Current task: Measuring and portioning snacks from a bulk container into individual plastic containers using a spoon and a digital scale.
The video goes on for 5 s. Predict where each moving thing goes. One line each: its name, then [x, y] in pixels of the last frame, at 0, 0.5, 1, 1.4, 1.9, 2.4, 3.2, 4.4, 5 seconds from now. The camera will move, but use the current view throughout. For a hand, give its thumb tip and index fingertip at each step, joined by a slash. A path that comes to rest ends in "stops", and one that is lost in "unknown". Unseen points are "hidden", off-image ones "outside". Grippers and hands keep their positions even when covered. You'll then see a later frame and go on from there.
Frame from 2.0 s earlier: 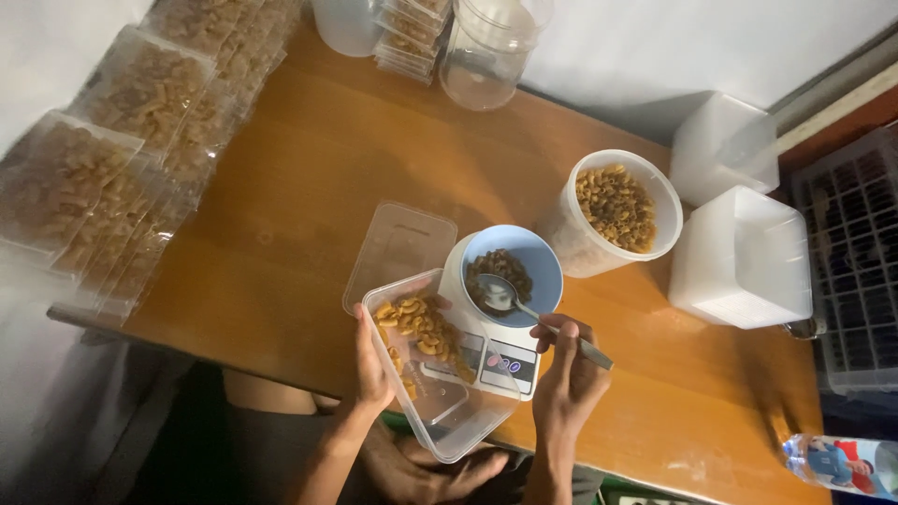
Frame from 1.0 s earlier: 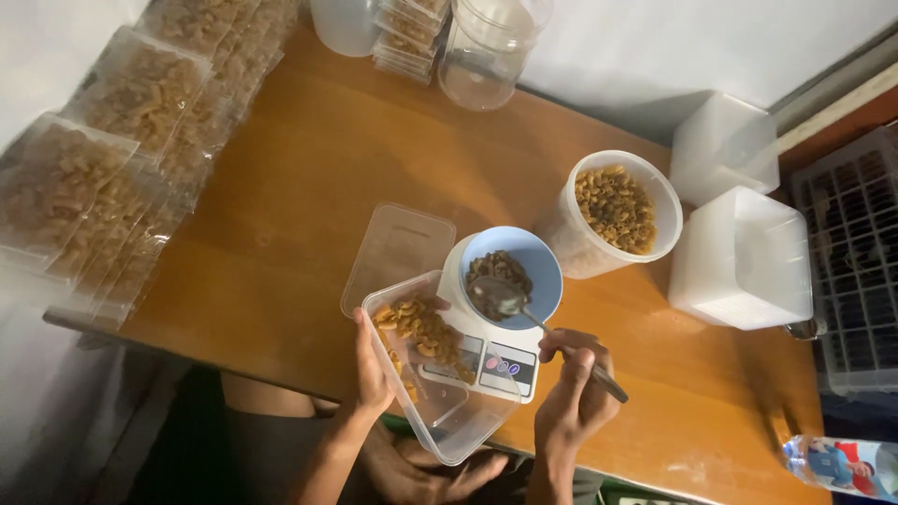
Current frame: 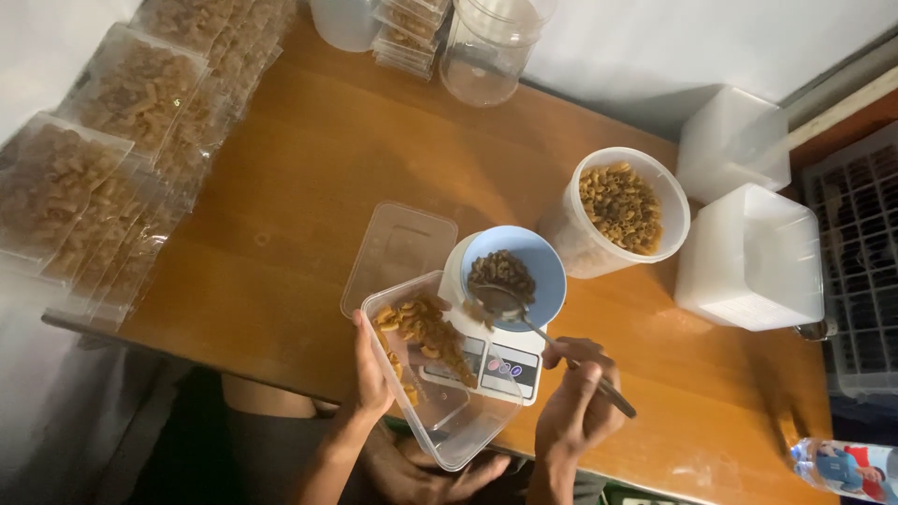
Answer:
clear rectangular plastic container: [438, 370] [438, 371] [439, 370] [440, 371] [437, 370] [438, 369] [438, 368] [373, 368] [283, 387]
metal spoon: [549, 341] [544, 337] [538, 336] [547, 323] [556, 327] [560, 338] [562, 316] [542, 447] [569, 377]
left hand: [385, 349]/[362, 317] [384, 350]/[363, 317] [368, 330]/[375, 295] [372, 343]/[374, 307] [358, 323]/[392, 293] [361, 325]/[387, 295] [363, 332]/[376, 303] [277, 322]/[366, 290] [178, 357]/[238, 313]
right hand: [587, 361]/[555, 353] [580, 356]/[549, 348] [573, 351]/[539, 347] [576, 342]/[546, 336] [591, 354]/[559, 341] [597, 360]/[565, 354] [583, 335]/[559, 327] [488, 441]/[503, 425] [540, 366]/[546, 361]

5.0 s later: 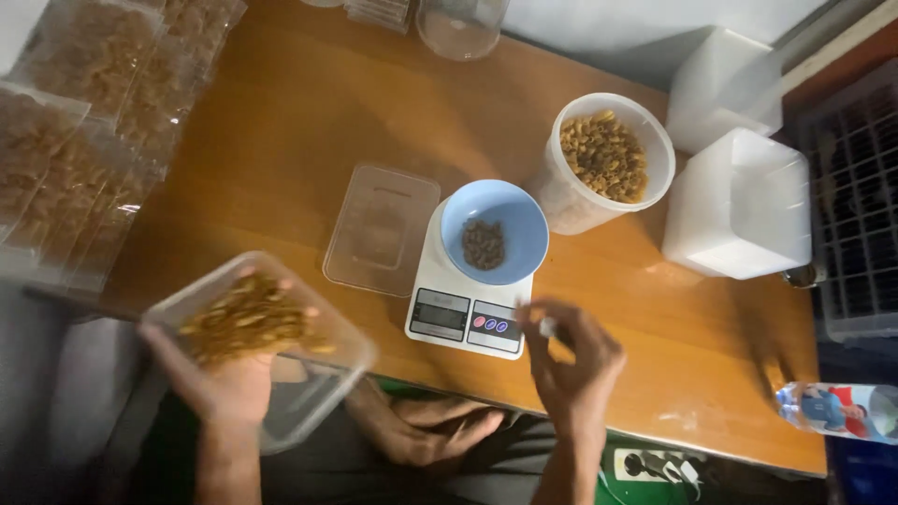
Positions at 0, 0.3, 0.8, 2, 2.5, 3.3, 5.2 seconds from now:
clear rectangular plastic container: [261, 348] [311, 359] [342, 340] [419, 326] [419, 326] [422, 326] [415, 350]
metal spoon: [544, 324] [575, 328] [630, 336] [542, 265] [531, 294] [546, 285] [635, 181]
left hand: [148, 320]/[211, 276] [192, 310]/[292, 273] [232, 286]/[334, 252] [330, 276]/[376, 261] [329, 277]/[365, 260] [330, 277]/[371, 259] [394, 327]/[358, 306]
right hand: [516, 315]/[521, 309] [556, 293]/[548, 280] [683, 331]/[636, 302] [562, 288]/[539, 278] [571, 308]/[537, 298] [586, 303]/[553, 292] [550, 387]/[526, 344]

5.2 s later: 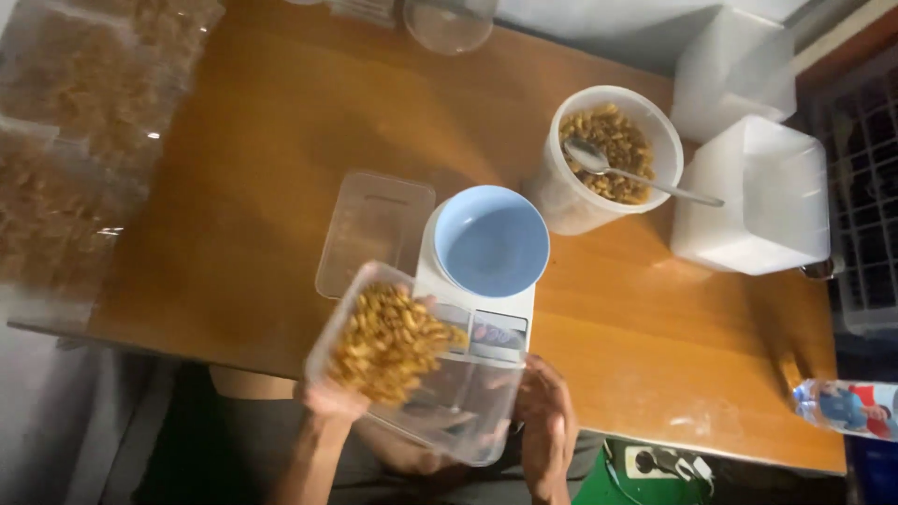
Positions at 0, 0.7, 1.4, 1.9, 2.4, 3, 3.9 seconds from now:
clear rectangular plastic container: [417, 365] [476, 378] [470, 378] [467, 385] [486, 384] [482, 392] [462, 414]
clear rectangular plastic lid: [375, 237] [375, 237] [375, 237] [321, 251] [519, 420] [502, 422] [471, 446]
left hand: [393, 342]/[356, 321] [413, 435]/[414, 313] [323, 280]/[314, 269] [249, 362]/[241, 360] outside/[467, 475] [449, 430]/[417, 349] [421, 423]/[391, 355]
right hand: [558, 415]/[530, 364] [572, 395]/[559, 347] [561, 391]/[544, 343] [558, 393]/[539, 340] [594, 400]/[543, 337] [589, 410]/[535, 343] [549, 419]/[528, 414]

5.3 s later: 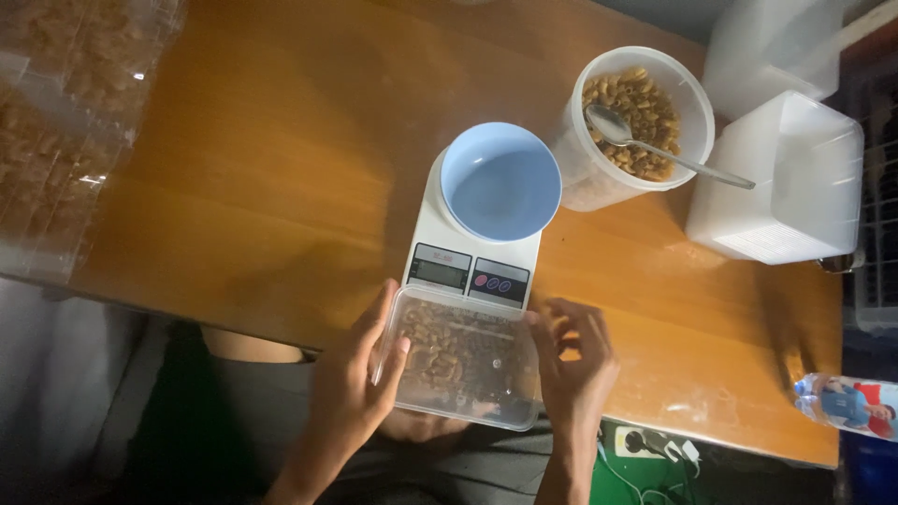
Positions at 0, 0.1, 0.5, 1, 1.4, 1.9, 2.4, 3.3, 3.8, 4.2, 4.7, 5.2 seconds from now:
clear rectangular plastic container: [457, 359] [457, 353] [457, 353] [457, 353] [457, 353] [457, 353] [459, 368] [461, 410] [456, 377] stops
clear rectangular plastic lid: [456, 356] [457, 351] [457, 351] [457, 351] [457, 351] [457, 351] [459, 366] [461, 410] [456, 377] stops
left hand: [401, 341]/[388, 281] [407, 340]/[376, 275] [495, 354]/[480, 272] [497, 314]/[494, 248] [495, 346]/[501, 278] [471, 346]/[463, 280] [412, 341]/[426, 284] [410, 418]/[396, 325] [431, 412]/[404, 313] [434, 414]/[406, 316] [418, 407]/[416, 311] [427, 409]/[407, 303]
right hand: [532, 318]/[539, 309] [540, 320]/[553, 305] [528, 350]/[514, 273] [520, 318]/[508, 265] [515, 346]/[514, 283] [474, 345]/[490, 290] [537, 340]/[524, 311] [526, 438]/[548, 354] [469, 418]/[537, 341] [474, 428]/[540, 339] [472, 424]/[534, 342] [480, 419]/[539, 335]

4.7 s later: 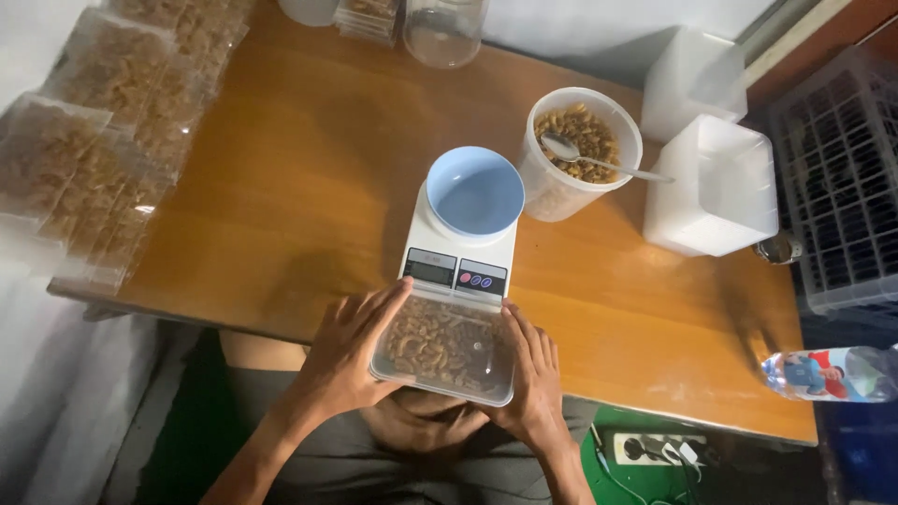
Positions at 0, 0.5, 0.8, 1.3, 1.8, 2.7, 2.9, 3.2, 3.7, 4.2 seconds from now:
clear rectangular plastic container: [445, 346] [445, 340] [443, 341] [445, 333] [462, 270] [456, 160] stops
clear rectangular plastic lid: [445, 346] [445, 340] [443, 341] [445, 333] [462, 266] [456, 155] stops
white digital kitchen scale: [460, 244] [460, 244] [460, 244] [460, 244] [460, 244] [460, 244] [460, 244] [460, 244] [460, 244] [436, 240]
left hand: [414, 380]/[408, 285] [421, 376]/[400, 278] [402, 364]/[397, 282] [418, 390]/[394, 279] [435, 321]/[383, 218] [397, 231]/[365, 163] [381, 224]/[379, 188] [380, 228]/[389, 197] [340, 199]/[348, 173] [393, 209]/[391, 180]
right hand: [461, 390]/[507, 312] [468, 384]/[511, 306] [486, 378]/[506, 303] [483, 372]/[516, 304] [568, 310]/[580, 254] [595, 260]/[575, 238] [560, 257]/[540, 256] [510, 265]/[509, 257] [490, 277]/[491, 258] [489, 270]/[495, 269]

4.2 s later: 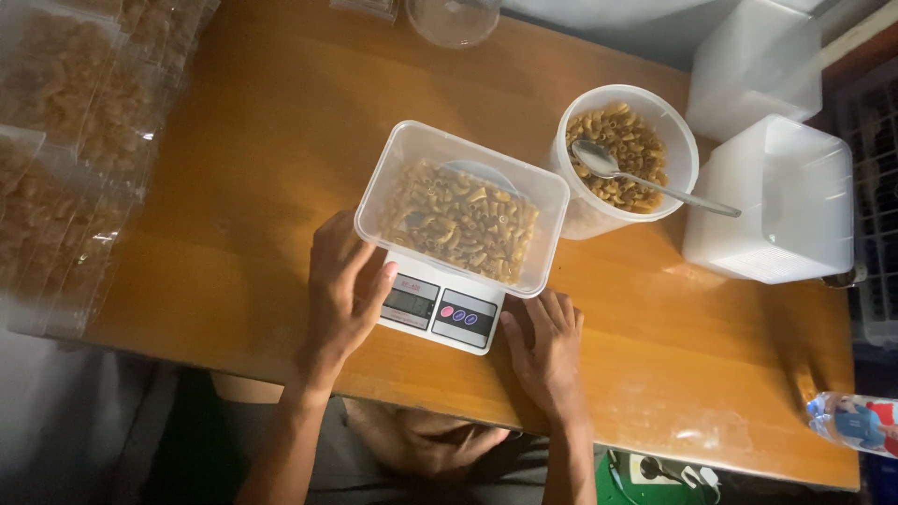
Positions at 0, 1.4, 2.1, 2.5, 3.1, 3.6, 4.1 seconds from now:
clear rectangular plastic container: [462, 210] [462, 210] [494, 223] [373, 147] [381, 147] [414, 157] [479, 203]
clear rectangular plastic lid: [462, 206] [462, 206] [495, 219] [371, 141] [381, 141] [414, 152] [479, 198]
left hand: [391, 262]/[389, 221] [371, 267]/[380, 260] [439, 289]/[425, 155] [357, 232]/[245, 112] [338, 245]/[243, 111] [371, 247]/[295, 119] [434, 280]/[389, 153]
right hand: [506, 315]/[513, 311] [527, 312]/[524, 313] [527, 319]/[527, 292] [533, 320]/[529, 283] [524, 326]/[536, 280] [496, 332]/[524, 274] [512, 328]/[535, 278]

